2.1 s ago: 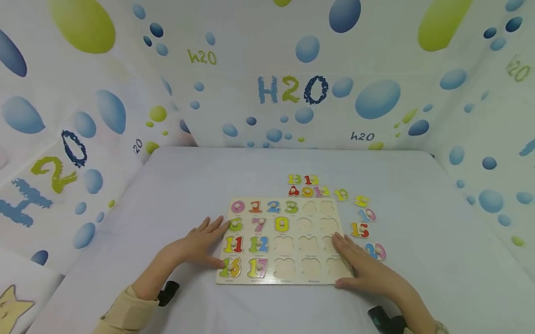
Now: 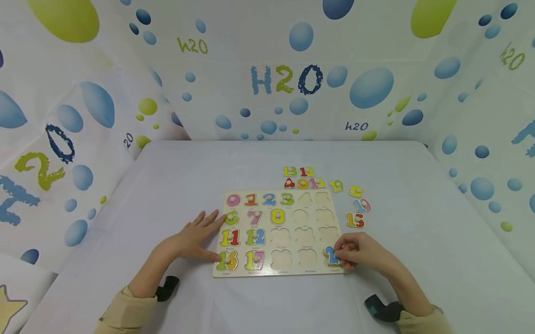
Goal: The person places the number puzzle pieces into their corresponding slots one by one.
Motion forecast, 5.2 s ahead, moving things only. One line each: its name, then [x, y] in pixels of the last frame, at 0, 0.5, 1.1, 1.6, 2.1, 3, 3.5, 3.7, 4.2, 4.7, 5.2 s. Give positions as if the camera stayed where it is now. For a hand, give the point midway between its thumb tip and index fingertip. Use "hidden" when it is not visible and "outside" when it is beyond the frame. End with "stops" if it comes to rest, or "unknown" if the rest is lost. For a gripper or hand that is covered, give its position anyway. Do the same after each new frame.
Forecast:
yellow and red number 15 piece: [355, 220] [355, 220] [355, 219] [348, 221] [327, 234] stops
blue and pink number 10 piece: [361, 205] [361, 205] [361, 205] [361, 205] [361, 205] [361, 205] [361, 205] [361, 206] [344, 206] [324, 215] [325, 215]
right hand: [329, 255] [324, 257] [349, 215] [340, 220] [320, 232] [321, 235] [353, 199] [354, 200] [337, 204] [317, 214] [317, 212]

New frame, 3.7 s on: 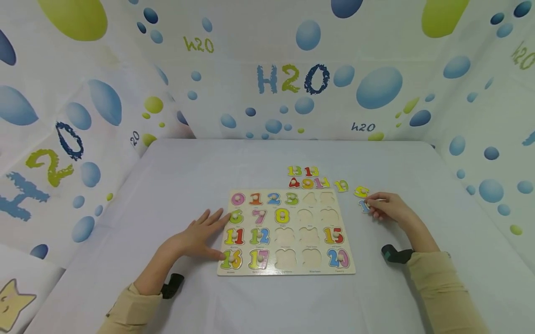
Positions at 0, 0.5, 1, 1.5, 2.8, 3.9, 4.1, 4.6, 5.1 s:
blue and pink number 10 piece: [367, 207] [349, 206] [329, 216] stops
yellow number 5 piece: [362, 191] [362, 191] [362, 191] [362, 191] [332, 195] [327, 198] stops
right hand: [360, 201] [342, 204] [322, 214] [322, 212] [326, 190] [319, 195] [318, 196] [319, 196] [324, 185]

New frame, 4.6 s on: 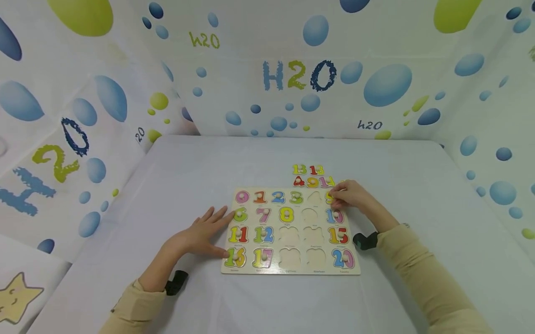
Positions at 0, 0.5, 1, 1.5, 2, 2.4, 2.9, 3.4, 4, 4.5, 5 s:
yellow and green number 19 piece: hidden hidden [346, 186] [346, 190] [348, 186] [321, 238] [315, 257] stops
pink and yellow number 14 piece: [327, 182] [327, 182] [327, 182] [327, 182] [327, 182] [327, 182] [327, 182] [327, 182] [328, 182] [328, 178] [318, 209]
right hand: [324, 195] [329, 184] [343, 179] [337, 186] [338, 186] [313, 235] [307, 256] [311, 227] [319, 177] [320, 177] [311, 208]

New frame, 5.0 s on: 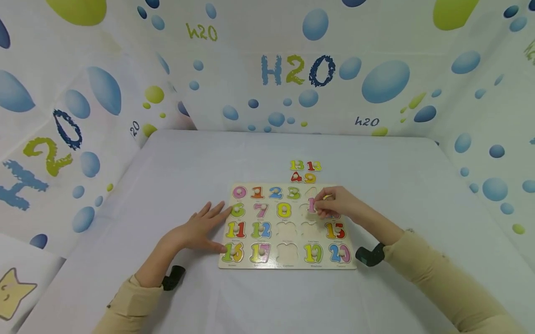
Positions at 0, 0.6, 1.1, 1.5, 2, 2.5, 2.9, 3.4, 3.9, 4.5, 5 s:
pink and yellow number 14 piece: [315, 205] [311, 230] stops
red and yellow number 18 piece: [313, 165] [313, 165] [313, 165] [313, 165] [314, 166] [315, 165] [322, 158] [294, 207] [285, 238] [287, 252] [287, 253]
right hand: [309, 204] [303, 229] [302, 220] [315, 169] [307, 163] [309, 164] [315, 157] [288, 206] [279, 238] [280, 252] [280, 231]

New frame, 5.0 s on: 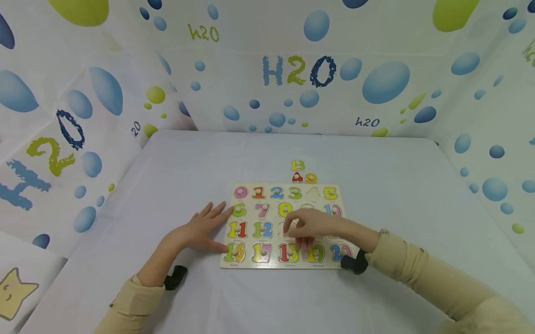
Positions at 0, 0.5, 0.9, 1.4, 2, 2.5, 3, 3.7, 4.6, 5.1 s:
orange number 9 piece: [311, 178] [311, 178] [312, 178] [313, 179] [308, 211] stops
right hand: [281, 231] [306, 173] [303, 178] [304, 181] [301, 210] [300, 210] [301, 210] [300, 210] [288, 176] [295, 173]

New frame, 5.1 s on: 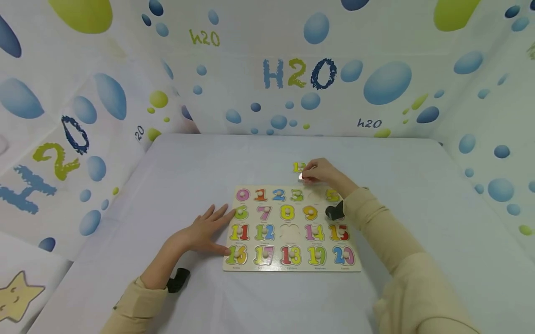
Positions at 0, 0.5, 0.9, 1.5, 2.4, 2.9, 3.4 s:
red number 4 piece: [303, 177] [315, 194] stops
yellow and green number 13 piece: [299, 167] [299, 167] [299, 167] [299, 167] [298, 166] [289, 213] hidden
right hand: [297, 175] [307, 191] [306, 194] [301, 168] [293, 167] [284, 211] unknown

